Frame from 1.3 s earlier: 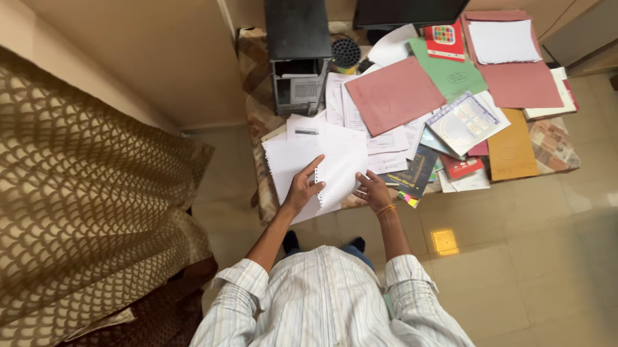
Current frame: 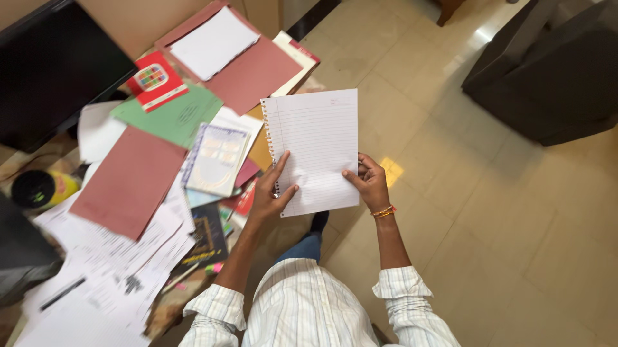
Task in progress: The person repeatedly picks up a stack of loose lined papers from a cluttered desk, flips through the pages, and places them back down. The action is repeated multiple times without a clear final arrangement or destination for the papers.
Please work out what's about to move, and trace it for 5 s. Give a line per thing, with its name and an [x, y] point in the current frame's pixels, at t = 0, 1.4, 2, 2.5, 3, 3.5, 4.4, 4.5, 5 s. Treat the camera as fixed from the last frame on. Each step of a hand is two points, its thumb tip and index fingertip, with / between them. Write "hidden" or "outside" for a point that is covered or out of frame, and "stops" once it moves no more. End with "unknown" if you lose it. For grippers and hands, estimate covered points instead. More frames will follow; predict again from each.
white lined sheets with perforated edge: [314, 151] [384, 15] outside outside [242, 33] [229, 54] [228, 56] [228, 55] [198, 49]
left hand: [299, 189]/[287, 152] outside outside outside outside [255, 11]/[239, 29] [260, 11]/[248, 29] [260, 7]/[249, 25] outside/[269, 2]
right hand: [343, 170]/[347, 154] outside outside outside outside outside outside outside outside

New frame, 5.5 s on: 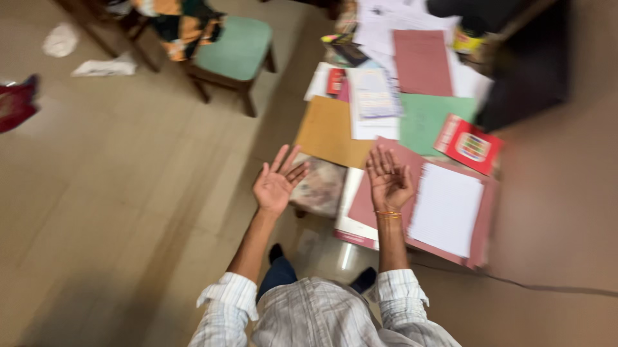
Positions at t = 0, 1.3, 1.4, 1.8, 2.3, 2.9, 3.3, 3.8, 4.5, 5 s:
left hand: [264, 162]/[287, 145] outside outside outside outside outside outside outside outside outside
right hand: [409, 163]/[390, 148] outside outside outside outside outside outside outside outside outside

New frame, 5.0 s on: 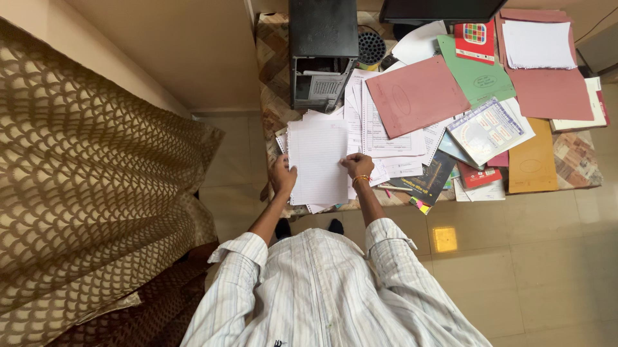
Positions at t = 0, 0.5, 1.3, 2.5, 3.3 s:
white lined sheet with perforated edge: [318, 162] [318, 154] [325, 156] [332, 155] [446, 153]
left hand: [295, 165]/[288, 154] [337, 165]/[329, 161] [308, 151]/[300, 142] [306, 151]/[301, 144] [460, 186]/[474, 151]
right hand: [341, 160]/[347, 160] [342, 156]/[345, 155] [361, 156]/[365, 154] [355, 170]/[359, 171] [508, 215]/[538, 192]

